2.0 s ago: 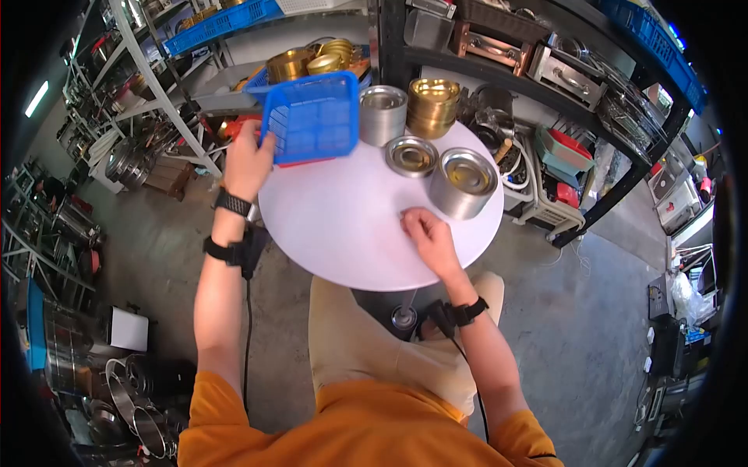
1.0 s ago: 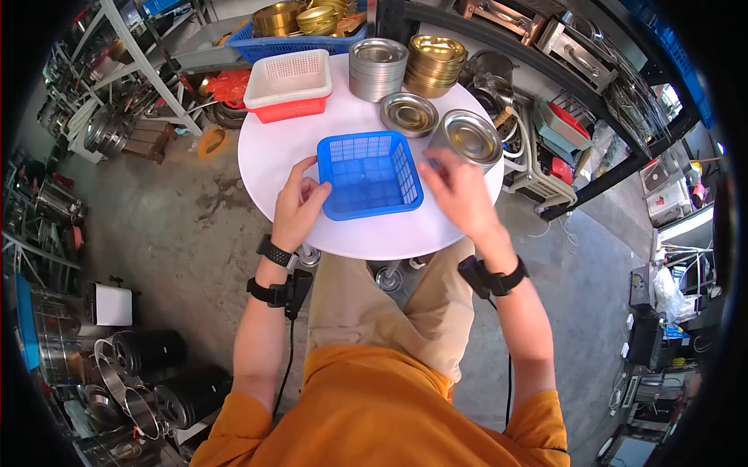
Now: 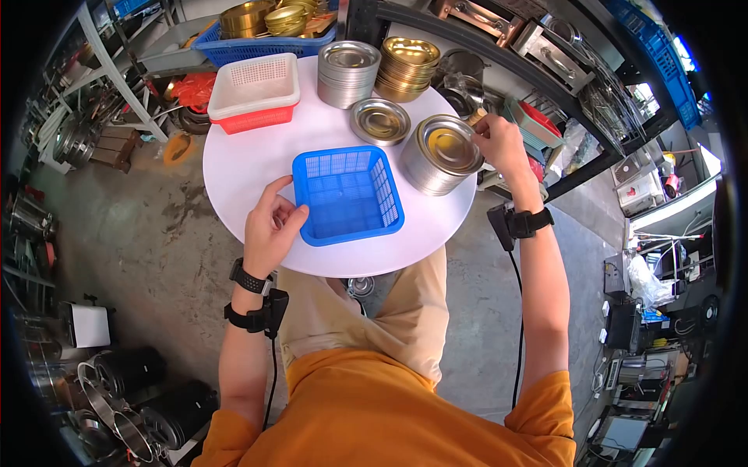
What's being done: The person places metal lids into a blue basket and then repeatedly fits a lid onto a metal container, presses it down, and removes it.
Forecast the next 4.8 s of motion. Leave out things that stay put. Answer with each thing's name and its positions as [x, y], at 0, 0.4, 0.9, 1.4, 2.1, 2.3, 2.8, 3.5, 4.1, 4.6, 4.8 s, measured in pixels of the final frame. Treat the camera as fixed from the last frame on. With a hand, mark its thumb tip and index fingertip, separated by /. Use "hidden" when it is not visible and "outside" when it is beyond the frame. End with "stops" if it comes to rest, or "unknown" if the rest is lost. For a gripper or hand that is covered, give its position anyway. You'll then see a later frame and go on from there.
round steel lid: [450, 145] [449, 125] [344, 193] [338, 195] [341, 198] [341, 198] [341, 198] hidden hidden hidden hidden
round steel lid: hidden [444, 146] [444, 146] [444, 146] [447, 145] [457, 149] [374, 170] [342, 195] stops
left hand: [302, 208]/[293, 178] [304, 209]/[293, 179] [303, 209]/[292, 180] [301, 207]/[291, 179] [299, 206]/[291, 180] [299, 206]/[290, 180] [299, 206]/[289, 179] [302, 195]/[294, 158] [374, 155]/[359, 139] [420, 134]/[403, 128] [422, 131]/[408, 124]
right hand: [475, 134]/[480, 131] [478, 119]/[478, 116] [374, 173]/[373, 164] [355, 215]/[357, 192] [470, 146]/[477, 139] [482, 135]/[482, 133] [401, 141]/[398, 131] [372, 183]/[376, 178] [457, 135]/[469, 132] [471, 150]/[475, 147] [475, 148]/[478, 147]

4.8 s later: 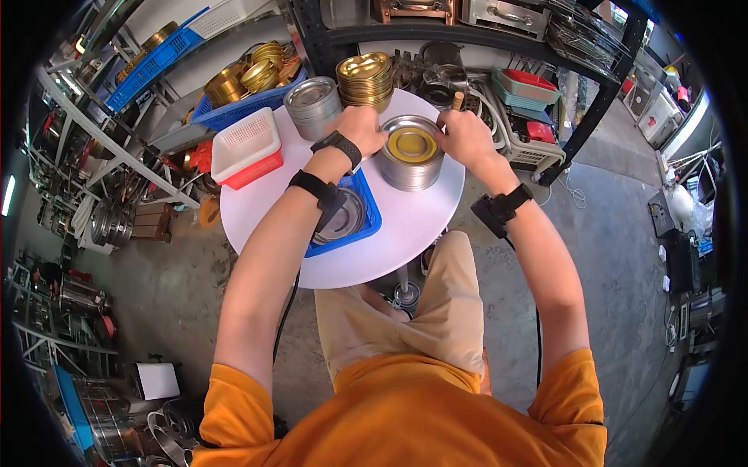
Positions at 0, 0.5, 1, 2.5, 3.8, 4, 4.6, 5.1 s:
round steel lid: [410, 140] [376, 142] [328, 214] [335, 214] hidden hidden hidden hidden
round steel lid: hidden hidden [407, 144] [410, 143] [326, 207] stops
left hand: [384, 136]/[371, 134] [342, 135]/[332, 134] [303, 214]/[291, 179] [381, 139]/[369, 145] [292, 210]/[283, 178] [298, 212]/[290, 180] [296, 208]/[284, 176] [363, 148]/[351, 143]
right hand: [439, 133]/[443, 131] [407, 130]/[406, 117] [354, 191]/[351, 180] [435, 136]/[444, 133] [351, 189]/[349, 173] [354, 192]/[349, 167] [338, 187]/[339, 158] [427, 137]/[441, 130]

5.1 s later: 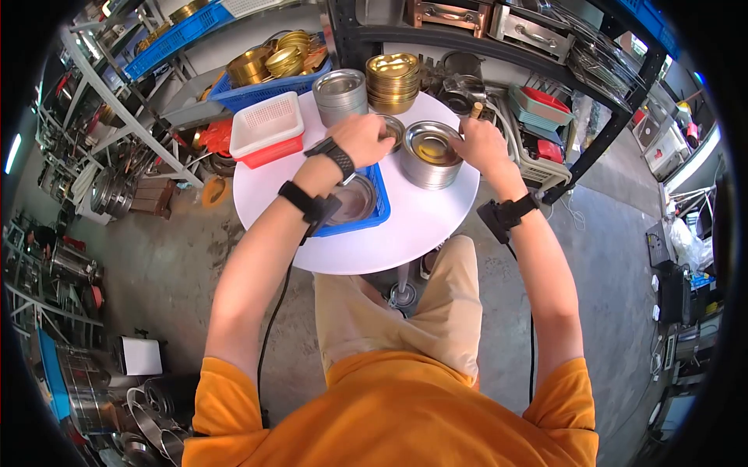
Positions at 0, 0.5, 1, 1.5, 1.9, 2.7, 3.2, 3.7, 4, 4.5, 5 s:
round steel lid: [434, 144] [433, 145] [429, 134] [345, 168] [343, 195] [347, 199] [347, 199] [347, 199] [347, 199] hidden hidden
round steel lid: hidden hidden hidden [433, 144] [433, 144] [433, 144] [432, 144] [423, 130] [367, 145] [342, 193] [342, 197]
left hand: [391, 141]/[379, 135] [407, 135]/[395, 135] [400, 123]/[388, 123] [316, 165]/[304, 163] [314, 193]/[304, 158] [370, 150]/[360, 142] [406, 139]/[394, 140] [393, 122]/[383, 119] [336, 144]/[320, 145] [313, 192]/[303, 158] [322, 197]/[305, 158]
right hand: [450, 139]/[464, 135] [459, 140]/[466, 138] [458, 133]/[465, 128] [380, 155]/[381, 143] [372, 178]/[358, 155] [456, 138]/[468, 133] [458, 141]/[467, 139] [454, 127]/[458, 122] [401, 135]/[406, 130] [368, 179]/[364, 163] [360, 176]/[364, 161]

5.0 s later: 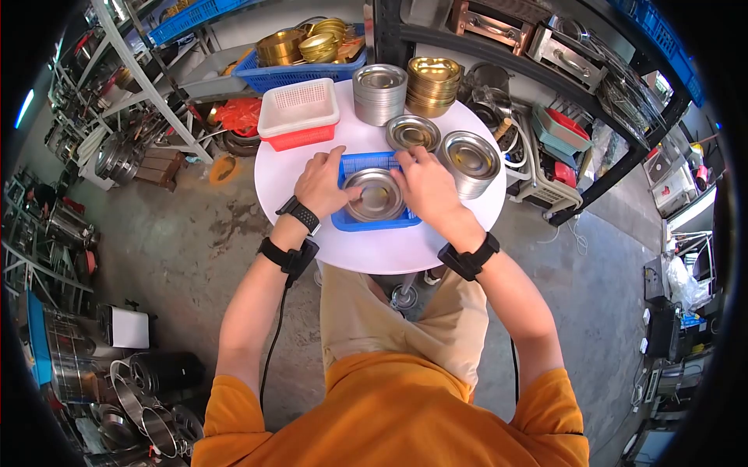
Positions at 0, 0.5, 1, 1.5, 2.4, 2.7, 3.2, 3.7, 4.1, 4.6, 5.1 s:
round steel lid: [471, 155] [471, 155] [471, 155] [471, 155] [406, 159] [378, 185] [370, 199] [373, 199] stops
left hand: [353, 190]/[340, 148] [417, 151]/[404, 137] [457, 145]/[441, 134] [448, 138]/[438, 135] [378, 146]/[365, 131] [351, 176]/[340, 151] [346, 192]/[335, 161] [359, 191]/[339, 154] [386, 160]/[380, 137] [463, 175]/[462, 175] [464, 176]/[461, 168]
right hand: [396, 175]/[403, 161] [490, 155]/[502, 152] [494, 160]/[500, 158] [495, 158]/[502, 155] [439, 154]/[442, 144] [408, 176]/[410, 156] [402, 193]/[406, 157] [398, 181]/[407, 150] [459, 147]/[461, 135] [490, 159]/[485, 155] [494, 157]/[488, 151]

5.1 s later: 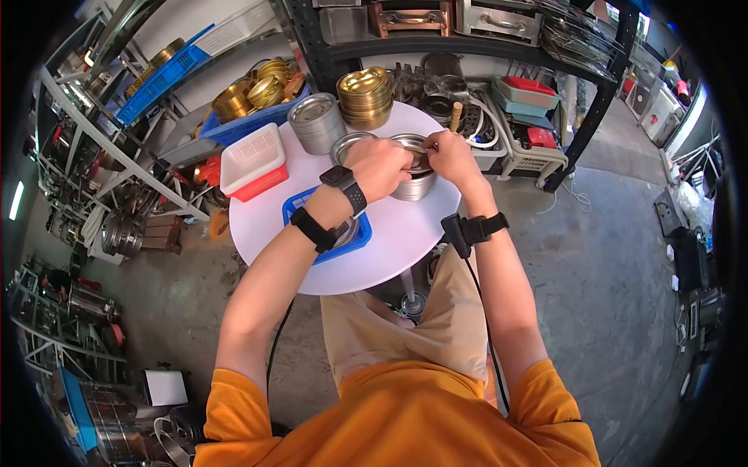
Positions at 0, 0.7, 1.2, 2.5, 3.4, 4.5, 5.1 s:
round steel lid: [409, 153] [322, 203] [331, 218] [329, 224] stops
left hand: [399, 179]/[395, 173] [319, 236]/[315, 231] [314, 243]/[308, 239] [345, 411]/[346, 405] [335, 319]/[330, 318] [273, 238]/[266, 226] [287, 209]/[287, 202]
right hand: [433, 149]/[427, 145] [345, 201]/[359, 195] [346, 209]/[357, 191] [478, 354]/[477, 363] [442, 296]/[453, 298] [384, 199]/[394, 194] [354, 205]/[362, 194]

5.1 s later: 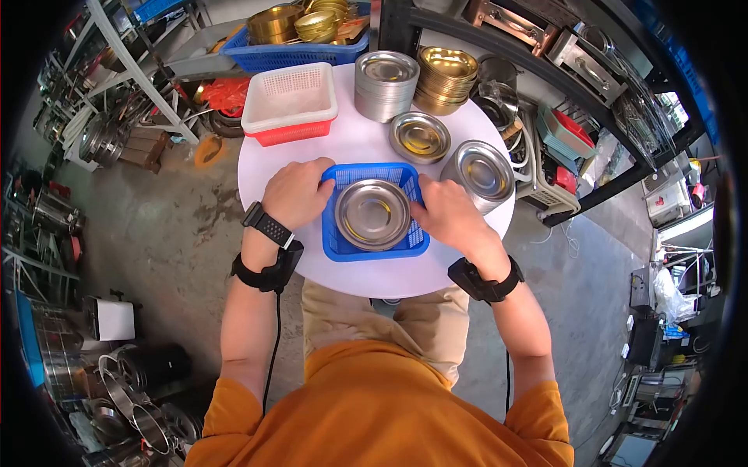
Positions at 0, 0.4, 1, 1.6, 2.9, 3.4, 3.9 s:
left hand: [332, 181]/[331, 171] [332, 179]/[326, 172] [438, 196]/[445, 180] [464, 189]/[465, 185] [472, 194]/[474, 187] [470, 195]/[471, 188] [476, 161]/[465, 141]
right hand: [415, 204]/[426, 194] [431, 192]/[437, 181] [503, 171]/[511, 169] [510, 169]/[513, 164] stops

